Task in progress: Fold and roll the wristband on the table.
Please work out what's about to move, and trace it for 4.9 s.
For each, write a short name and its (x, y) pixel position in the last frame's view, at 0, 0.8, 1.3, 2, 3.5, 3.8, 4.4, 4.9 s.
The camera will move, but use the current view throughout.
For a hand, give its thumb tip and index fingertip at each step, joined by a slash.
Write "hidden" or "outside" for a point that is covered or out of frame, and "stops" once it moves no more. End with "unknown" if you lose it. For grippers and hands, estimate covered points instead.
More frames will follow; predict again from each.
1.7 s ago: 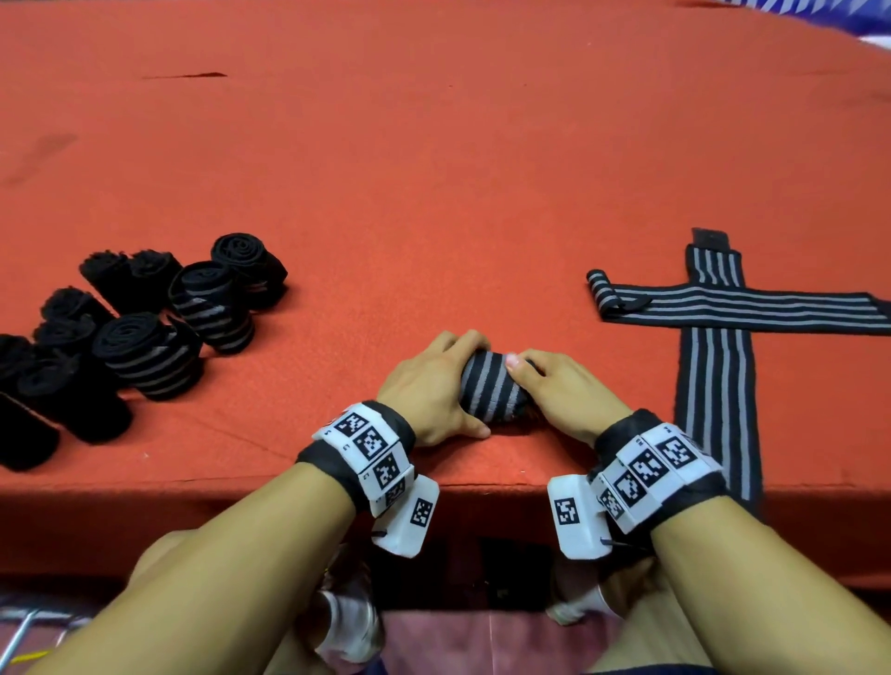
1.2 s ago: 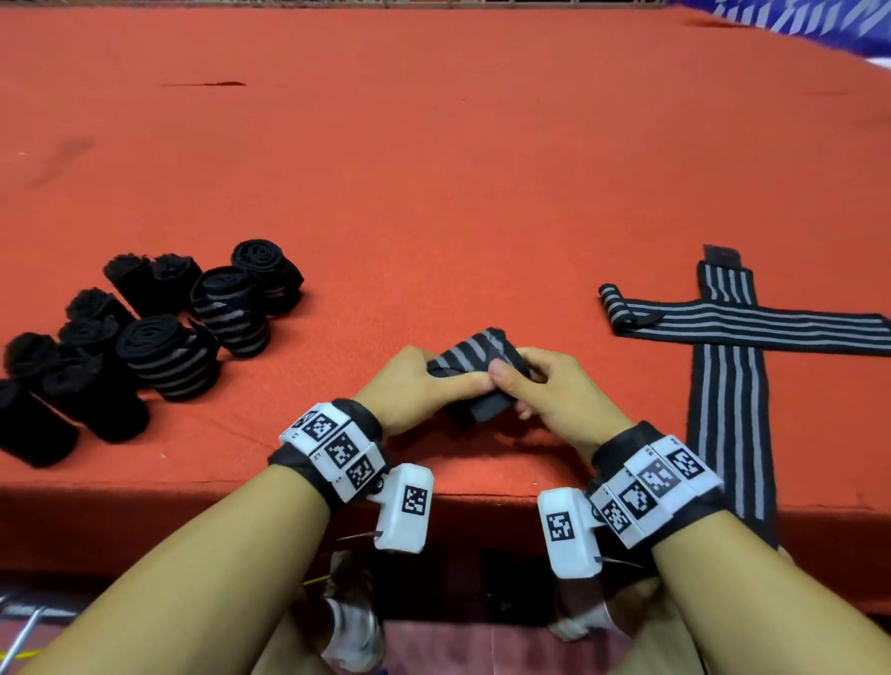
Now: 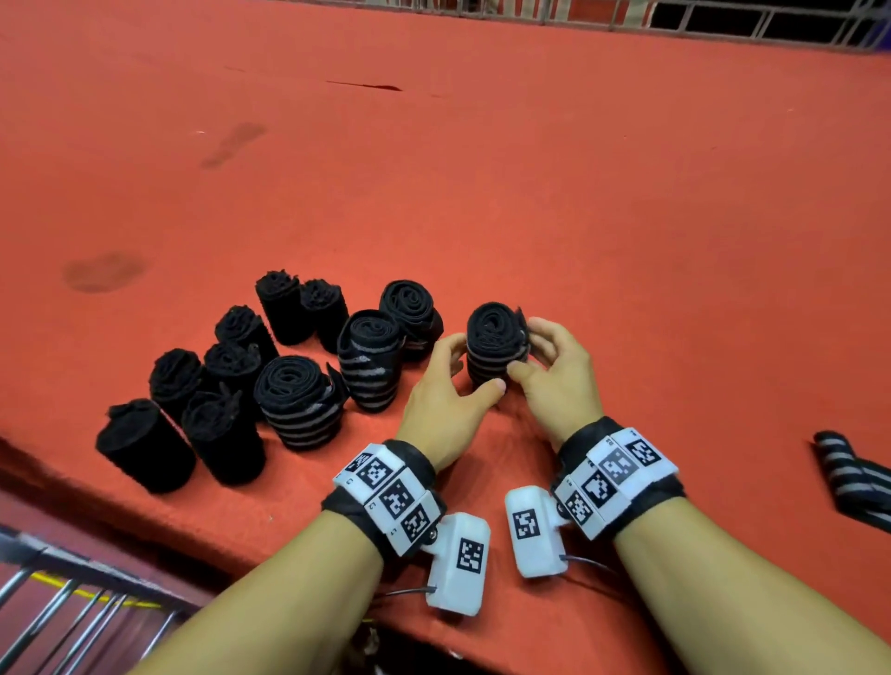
black wrist wrap with grey stripes: (858, 483) (858, 483) outside outside outside outside hidden hidden
left hand: (505, 382)/(478, 339) (595, 377)/(574, 332) outside (888, 500)/outside outside outside unknown
right hand: (513, 370)/(520, 322) (613, 397)/(624, 369) outside outside outside unknown

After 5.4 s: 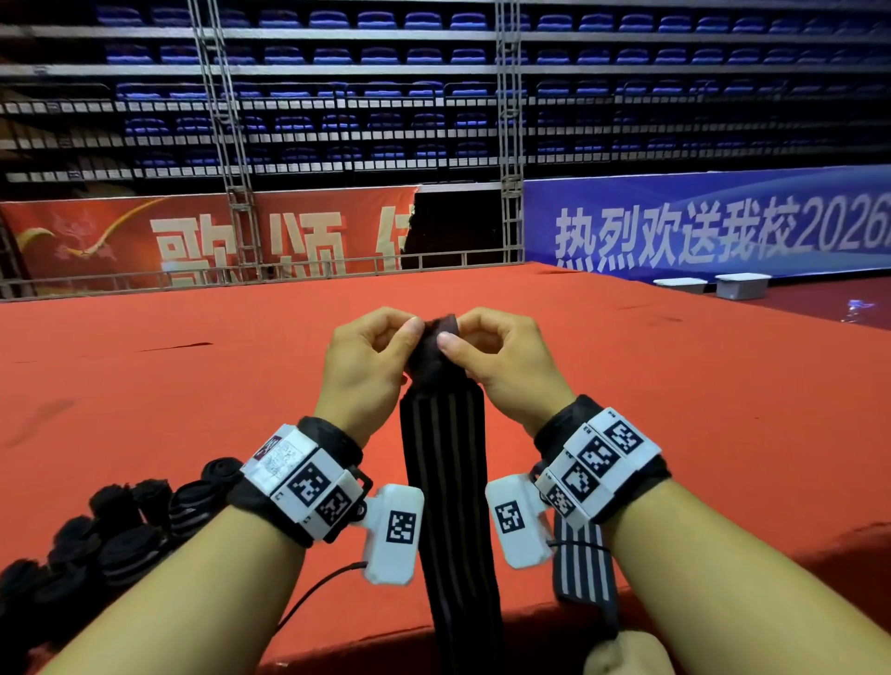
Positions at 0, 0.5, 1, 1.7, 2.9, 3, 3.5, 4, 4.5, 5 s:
black wrist wrap with grey stripes: (450, 501) (440, 500) (432, 501) (422, 503) (425, 602) stops
black wrist wrap with grey stripes: (583, 560) (583, 560) (583, 560) (583, 560) (586, 427) (590, 424) (592, 377) (555, 327) (532, 416) (502, 482)
left hand: (415, 320)/(426, 335) (417, 332)/(423, 355) (407, 385)/(412, 398) (406, 437)/(408, 441) (558, 490)/(554, 470) (560, 483)/(564, 465) (545, 406)/(542, 406) (504, 387)/(501, 358) (475, 324)/(456, 306) (459, 288)/(476, 306)
right hand: (437, 337)/(439, 340) (441, 358)/(445, 365) (425, 396)/(433, 408) (415, 446)/(416, 435) (582, 474)/(596, 480) (581, 464)/(592, 483) (554, 447)/(550, 435) (516, 361)/(513, 363) (484, 375)/(473, 309) (480, 312)/(479, 269)

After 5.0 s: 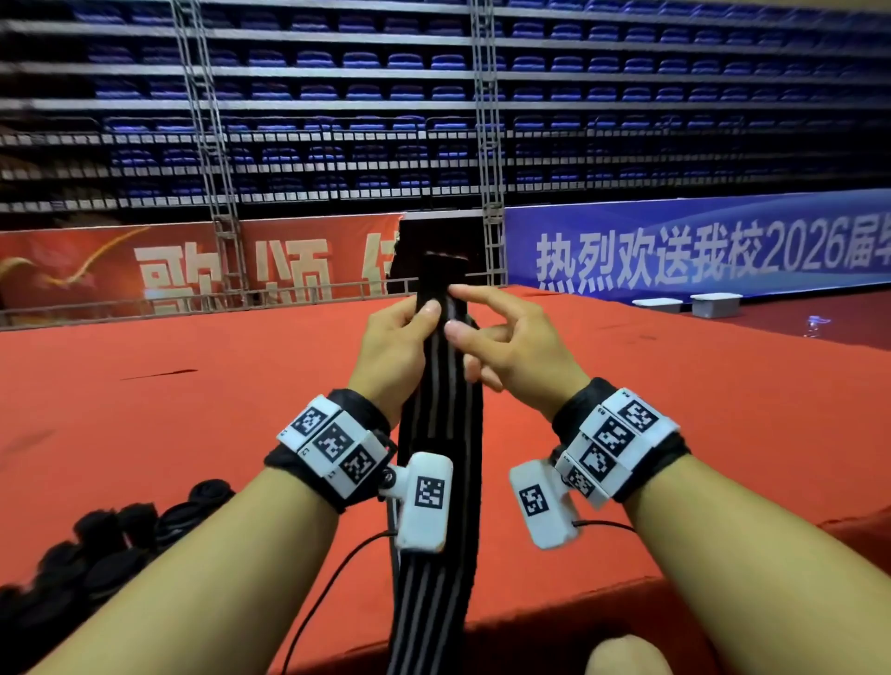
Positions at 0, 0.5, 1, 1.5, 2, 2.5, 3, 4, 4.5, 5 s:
black wrist wrap with grey stripes: (445, 431) (434, 443) (428, 427) (445, 482) (421, 505) (412, 530) (412, 536) (410, 563) (414, 572) (408, 561)
left hand: (433, 306)/(450, 322) (419, 299)/(433, 322) (433, 302)/(437, 297) (439, 334)/(456, 331) (415, 396)/(426, 391) (397, 462)/(398, 465) (392, 490)/(391, 485) (399, 560)/(383, 585) (407, 572)/(385, 598) (412, 577)/(412, 566)
right hand: (451, 327)/(451, 289) (445, 306)/(446, 319) (443, 304)/(439, 296) (433, 328)/(463, 357) (427, 394)/(433, 405) (414, 462)/(421, 471) (412, 493)/(412, 482) (431, 552)/(449, 563) (427, 594)/(450, 598) (419, 528)/(428, 517)

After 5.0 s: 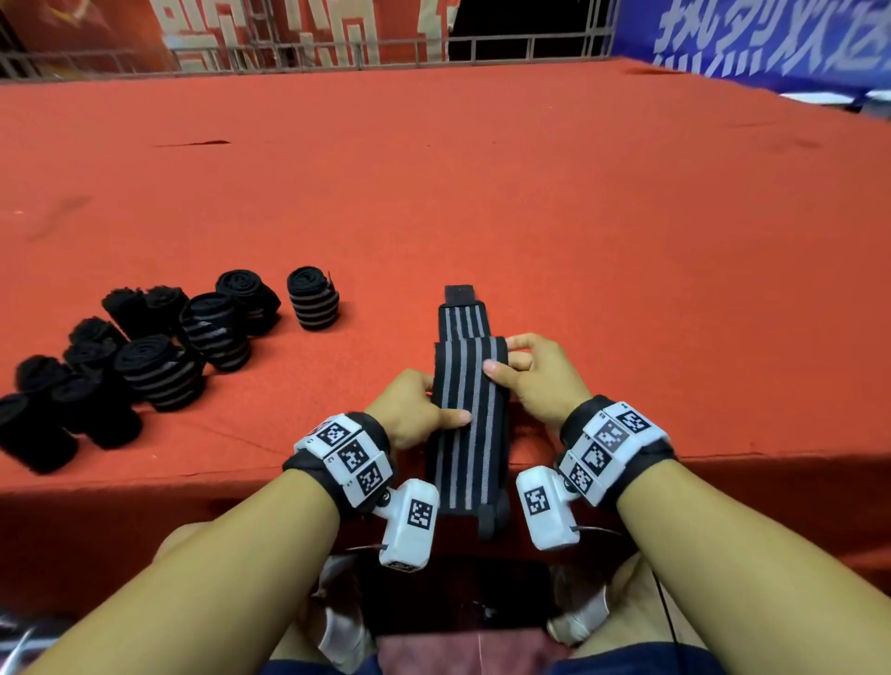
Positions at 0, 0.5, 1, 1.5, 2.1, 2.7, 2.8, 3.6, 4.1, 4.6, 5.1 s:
black wrist wrap with grey stripes: (469, 404) (453, 371) (474, 336) (462, 342) (458, 362) (455, 375) (456, 379) (452, 377) (458, 380) (455, 378) (452, 375)
left hand: (469, 414)/(470, 401) (440, 334)/(444, 330) (437, 369)/(464, 326) (452, 360)/(461, 342) (445, 383)/(434, 376) (463, 414)/(455, 384) (463, 410)/(455, 389) (447, 394)/(445, 391) (461, 413)/(453, 384) (461, 417)/(451, 373) (454, 402)/(447, 385)
right hand: (482, 364)/(495, 351) (444, 386)/(448, 358) (475, 334)/(505, 312) (491, 314)/(484, 330) (475, 388)/(489, 386) (475, 392)/(469, 377) (474, 396)/(466, 380) (461, 415)/(460, 375) (471, 396)/(471, 391) (478, 386)/(481, 369) (465, 404)/(468, 378)

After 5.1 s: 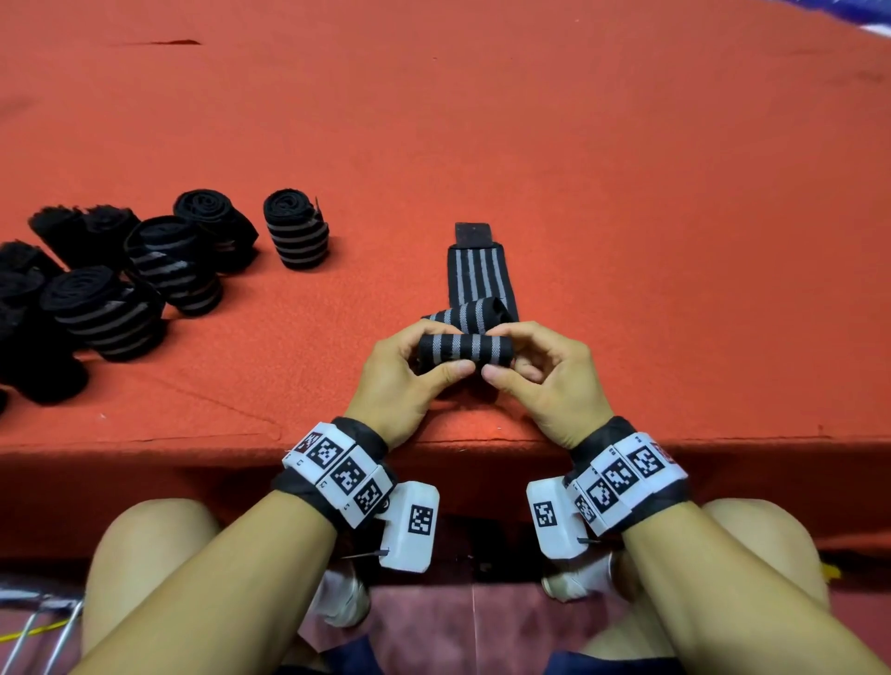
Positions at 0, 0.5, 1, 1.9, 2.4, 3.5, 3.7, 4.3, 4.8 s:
black wrist wrap with grey stripes: (471, 331) (474, 337) (480, 338) (488, 363) (489, 360) (488, 355) (487, 354) (488, 353) (492, 365)
left hand: (471, 365)/(463, 344) (471, 362)/(465, 344) (494, 375)/(476, 329) (491, 367)/(486, 360) (494, 395)/(487, 354) (486, 367)/(479, 328) (493, 408)/(483, 328) (481, 350)/(476, 341) (486, 365)/(481, 337)
right hand: (485, 368)/(490, 336) (487, 354)/(499, 362) (496, 380)/(504, 332) (501, 363)/(512, 389) (498, 371)/(501, 356) (507, 338)/(508, 344) (505, 336)/(506, 349) (501, 369)/(506, 339) (504, 339)/(499, 358)

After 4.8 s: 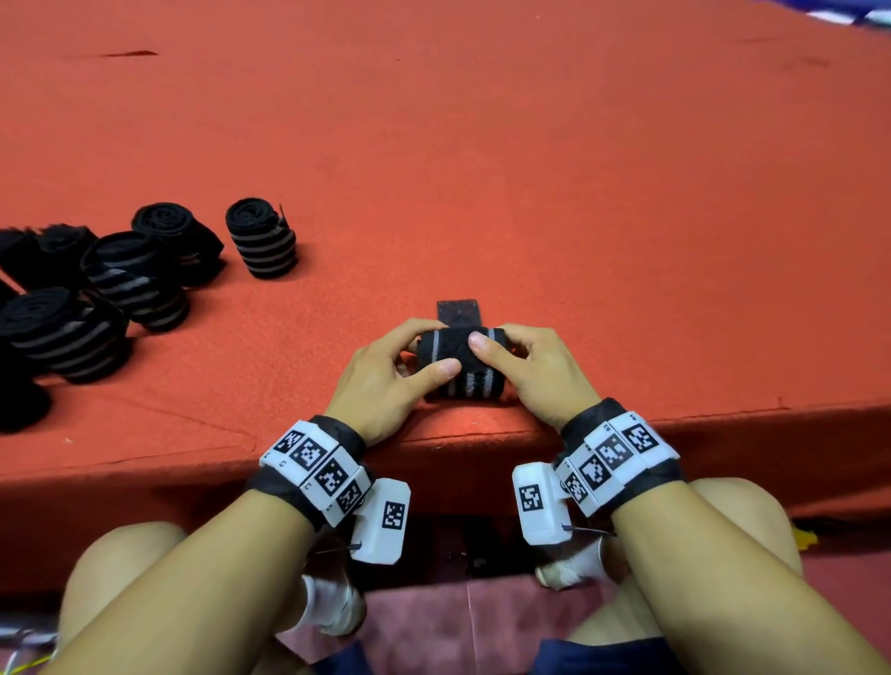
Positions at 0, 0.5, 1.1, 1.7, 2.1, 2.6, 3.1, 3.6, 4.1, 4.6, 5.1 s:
black wrist wrap with grey stripes: (462, 360) (459, 351) (460, 348) (462, 355) (461, 355) (453, 365) (454, 369) (450, 372) (386, 318) (255, 276) (215, 282)
left hand: (456, 361)/(450, 334) (457, 392)/(451, 315) (454, 369)/(446, 318) (465, 384)/(452, 325) (460, 361)/(450, 336) (473, 409)/(456, 329) (457, 366)/(448, 365) (457, 378)/(453, 360) (409, 345)/(368, 311) (238, 318)/(231, 275) (234, 308)/(215, 292)
right hand: (471, 334)/(470, 354) (473, 345)/(473, 322) (475, 369)/(474, 315) (479, 332)/(470, 338) (471, 353)/(474, 324) (474, 327)/(491, 371) (456, 377)/(465, 339) (459, 378)/(463, 332) (414, 330)/(431, 327) (243, 318)/(278, 276) (233, 315)/(236, 262)

